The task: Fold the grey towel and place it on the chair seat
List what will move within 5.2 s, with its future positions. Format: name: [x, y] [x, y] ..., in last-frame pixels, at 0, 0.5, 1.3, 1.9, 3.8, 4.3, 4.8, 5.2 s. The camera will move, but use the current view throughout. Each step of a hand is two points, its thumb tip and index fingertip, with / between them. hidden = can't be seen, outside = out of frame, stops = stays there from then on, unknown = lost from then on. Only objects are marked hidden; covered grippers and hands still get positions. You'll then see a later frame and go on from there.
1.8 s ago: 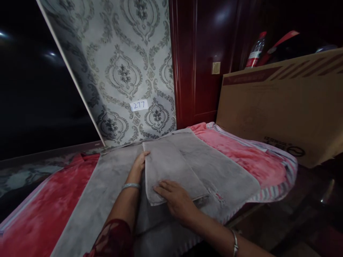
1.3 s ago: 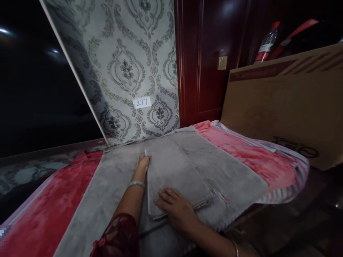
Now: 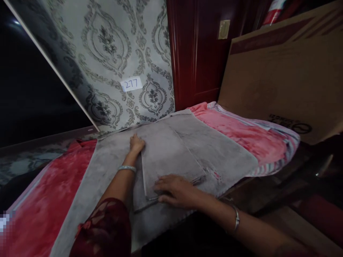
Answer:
folded grey towel: [167, 158] [165, 160] [164, 164] [164, 164] [168, 164] [165, 173] stops
left hand: [145, 140]/[140, 134] [160, 151]/[156, 143] [152, 184]/[155, 173] [136, 185]/[133, 175] [97, 153]/[100, 151] [123, 161]/[118, 157] [123, 163]/[120, 159] [144, 167]/[139, 158]
right hand: [157, 199]/[151, 188] [168, 184]/[162, 168] [170, 204]/[158, 183] [166, 196]/[151, 177] [205, 123]/[195, 129] [186, 146]/[185, 141] [187, 147]/[185, 140] [146, 163]/[142, 155]

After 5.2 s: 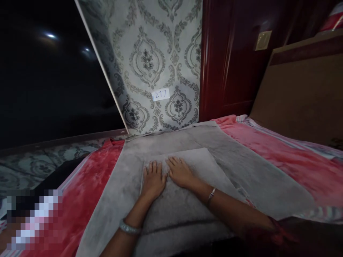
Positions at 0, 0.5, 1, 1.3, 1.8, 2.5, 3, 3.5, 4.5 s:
left hand: [165, 173]/[161, 163] [165, 174]/[161, 163] [165, 182]/[164, 170] [168, 198]/[166, 181] [170, 199]/[167, 182] [164, 210]/[164, 191] [164, 208]/[162, 191] [162, 172]/[161, 162] [145, 176]/[140, 172]
right hand: [167, 169]/[164, 160] [199, 162]/[199, 153] [180, 180]/[178, 166] [183, 197]/[183, 178] [219, 185]/[217, 174] [156, 178]/[155, 165] [186, 157]/[187, 151] [182, 169]/[181, 159] [211, 165]/[208, 155]

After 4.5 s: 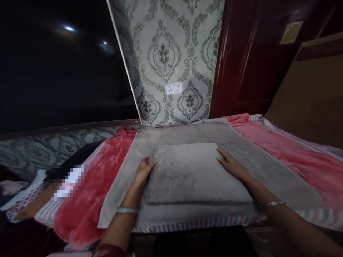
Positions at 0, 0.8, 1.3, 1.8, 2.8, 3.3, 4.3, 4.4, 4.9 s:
folded grey towel: [190, 170] [190, 166] [189, 168] [174, 142] [188, 170] [186, 167] [173, 173] stops
left hand: [155, 161]/[150, 157] [161, 159]/[160, 155] [165, 163]/[166, 155] [162, 186]/[173, 168] [152, 148]/[150, 149] [155, 158]/[148, 147] [182, 153]/[180, 144] [186, 149]/[184, 141] [189, 154]/[187, 146]
right hand: [217, 157]/[215, 149] [193, 150]/[189, 133] [173, 151]/[168, 155] [177, 107]/[180, 103] [219, 154]/[219, 158] [216, 153]/[214, 153] [205, 155]/[204, 149] [201, 150]/[199, 142] [192, 154]/[188, 146]

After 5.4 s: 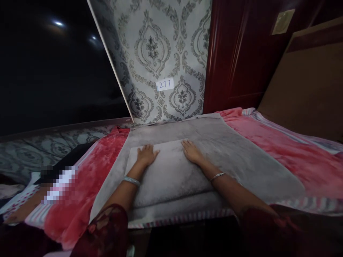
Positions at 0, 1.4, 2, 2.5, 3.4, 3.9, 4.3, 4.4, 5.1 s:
left hand: [158, 151]/[153, 147] [161, 187]/[157, 172] [183, 190]/[179, 171] [165, 161]/[163, 150] [137, 157]/[134, 152] unknown
right hand: [184, 150]/[181, 143] [193, 198]/[182, 183] [196, 180]/[189, 168] [184, 151]/[180, 141] [177, 152]/[175, 146] [188, 143]/[189, 138] [185, 142]/[184, 142] [185, 142]/[184, 143] [189, 151]/[185, 149]

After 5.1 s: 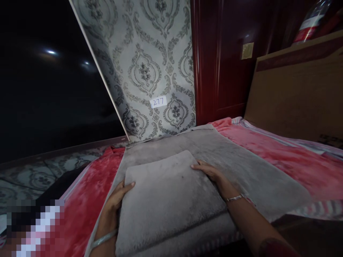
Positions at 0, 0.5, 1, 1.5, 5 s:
folded grey towel: [165, 196] [165, 196] [166, 189] [171, 191] hidden
left hand: [136, 183]/[136, 178] [136, 191]/[137, 186] [134, 188]/[133, 182] [140, 193]/[139, 184] outside
right hand: [191, 167]/[187, 165] [196, 175]/[190, 170] [196, 157]/[191, 153] [192, 147]/[186, 144] unknown

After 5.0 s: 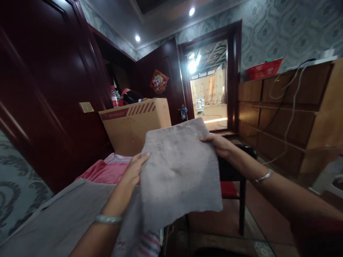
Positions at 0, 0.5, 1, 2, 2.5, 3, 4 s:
folded grey towel: [180, 170] [214, 156] [216, 157] [213, 159] [216, 161] [194, 165] hidden
left hand: [153, 155]/[153, 155] [188, 142]/[189, 141] [186, 145]/[186, 143] [196, 159]/[195, 144] [133, 223]/[135, 204] outside unknown
right hand: [200, 140]/[195, 140] [218, 133]/[218, 133] [219, 134]/[220, 139] [215, 153]/[214, 143] [216, 154]/[215, 144] [183, 190]/[180, 190] outside

